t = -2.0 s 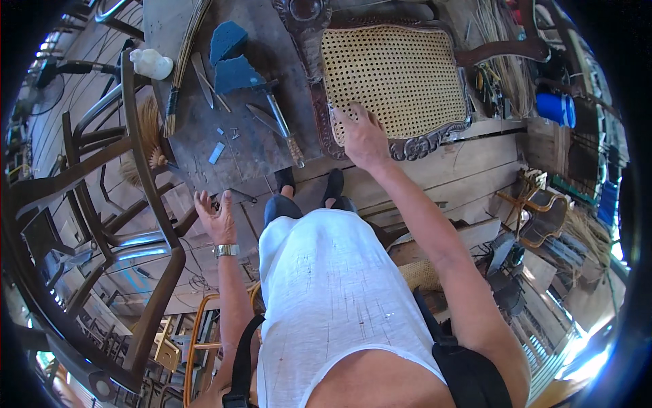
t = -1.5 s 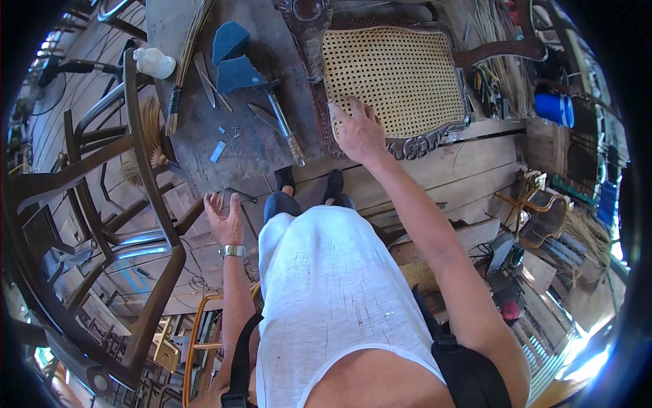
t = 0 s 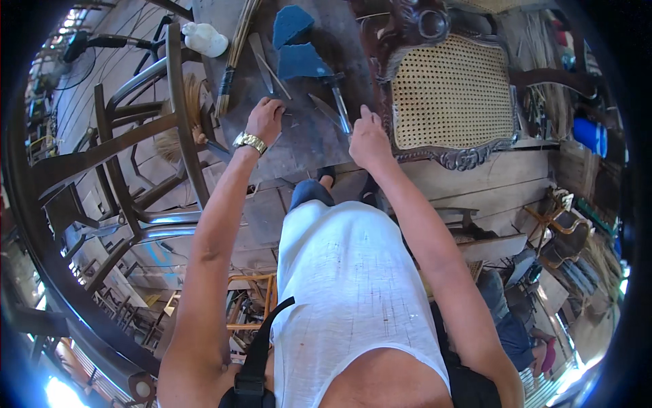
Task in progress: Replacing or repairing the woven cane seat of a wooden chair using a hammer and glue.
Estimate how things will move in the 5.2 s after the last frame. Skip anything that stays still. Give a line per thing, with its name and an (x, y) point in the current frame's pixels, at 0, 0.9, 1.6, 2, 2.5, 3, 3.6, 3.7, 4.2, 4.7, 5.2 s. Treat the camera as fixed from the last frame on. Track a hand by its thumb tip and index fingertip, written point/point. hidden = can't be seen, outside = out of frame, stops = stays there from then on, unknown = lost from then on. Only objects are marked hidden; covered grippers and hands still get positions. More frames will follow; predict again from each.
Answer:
claw hammer with metal handle: (343, 114) (380, 161) (435, 172) (443, 174) (444, 174) (438, 172) (434, 172) (435, 173) (435, 171) (435, 170) (428, 145)
left hand: (280, 109)/(281, 106) (301, 113)/(297, 110) (375, 106)/(372, 101) (371, 108)/(369, 104) (374, 109)/(374, 106) (374, 108)/(374, 104) (376, 108)/(376, 105) (376, 109)/(375, 105) (375, 107)/(375, 103) (378, 109)/(381, 106) (383, 111)/(383, 96)
right hand: (353, 131)/(357, 116) (380, 176)/(387, 173) (435, 188)/(439, 186) (443, 191)/(446, 190) (445, 190)/(447, 188) (440, 190)/(441, 187) (436, 189)/(438, 188) (437, 189)/(439, 187) (437, 188)/(439, 187) (435, 187)/(438, 183) (429, 166)/(434, 153)

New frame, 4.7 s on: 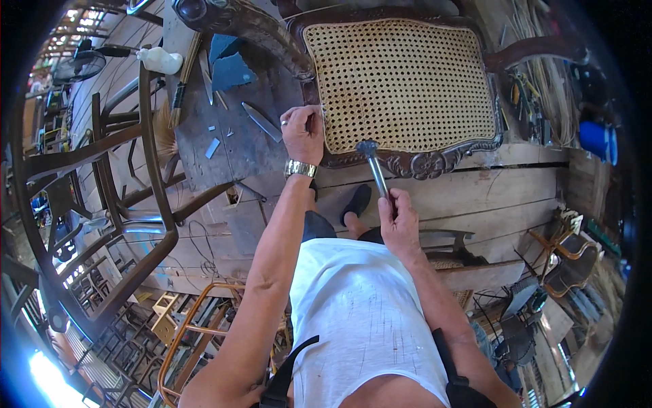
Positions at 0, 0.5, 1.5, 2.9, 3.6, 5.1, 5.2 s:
claw hammer with metal handle: (379, 178) (364, 147) (365, 139) (344, 133) (347, 126) (372, 138) (372, 138)
left hand: (316, 113)/(316, 109) (321, 115)/(315, 98) (318, 115)/(316, 110) (321, 117)/(304, 94) (321, 114)/(307, 96) stops
right hand: (381, 200)/(388, 194) (367, 173)/(376, 157) (370, 164)/(377, 147) (353, 158)/(354, 134) (356, 155)/(356, 130) (376, 164)/(382, 143) (376, 165)/(381, 143)

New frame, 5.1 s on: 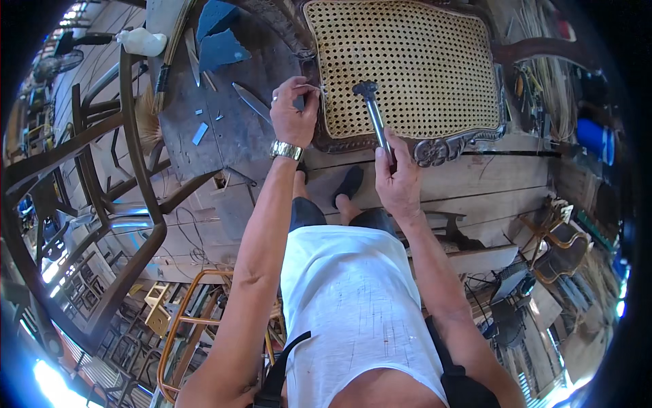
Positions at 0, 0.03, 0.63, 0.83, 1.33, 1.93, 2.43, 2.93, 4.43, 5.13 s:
claw hammer with metal handle: (377, 123) (377, 124) (376, 121) (373, 121) (353, 112) (349, 112) (352, 115) (355, 111) (359, 116) (361, 116)
left hand: (314, 94)/(307, 82) (314, 93)/(305, 80) (314, 94)/(301, 77) (315, 94)/(301, 77) (322, 94)/(314, 76) (322, 96)/(310, 80) (322, 95)/(316, 85) (322, 96)/(316, 87) (319, 94)/(304, 74) (307, 107)/(278, 86)
right hand: (381, 151)/(388, 129) (380, 152)/(387, 129) (380, 149)/(385, 128) (379, 150)/(383, 128) (365, 143)/(367, 119) (358, 143)/(359, 118) (361, 142)/(361, 118) (361, 143)/(364, 117) (365, 146)/(371, 124) (366, 146)/(370, 122)

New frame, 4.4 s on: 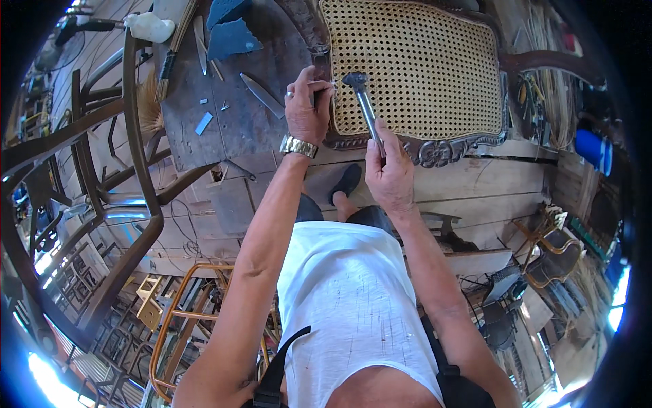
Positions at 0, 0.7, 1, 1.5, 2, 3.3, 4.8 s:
claw hammer with metal handle: (368, 113) (369, 113) (373, 119) (385, 137) (360, 132) (368, 113) (362, 107)
left hand: (328, 90)/(314, 68) (315, 102)/(286, 79) (325, 109)/(299, 82) (329, 110)/(312, 97) (333, 119)/(313, 96) (333, 120)/(310, 97) (329, 100)/(310, 88)
right hand: (372, 144)/(379, 122) (373, 143)/(378, 121) (376, 147)/(382, 124) (386, 166)/(393, 146) (370, 158)/(371, 134) (373, 140)/(376, 118) (370, 140)/(373, 116)

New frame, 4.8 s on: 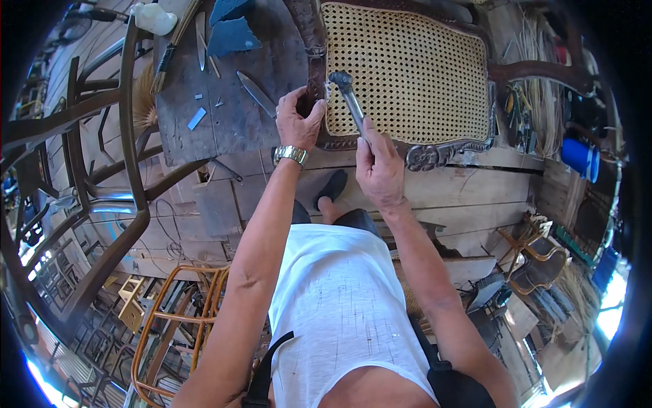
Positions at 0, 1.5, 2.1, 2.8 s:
claw hammer with metal handle: (354, 109) (353, 112) (357, 113) (390, 142)
left hand: (322, 102)/(305, 90) (323, 103)/(306, 90) (325, 103)/(307, 89) (304, 110)/(301, 95)
right hand: (360, 142)/(365, 118) (357, 144)/(362, 120) (360, 144)/(366, 120) (390, 171)/(399, 151)

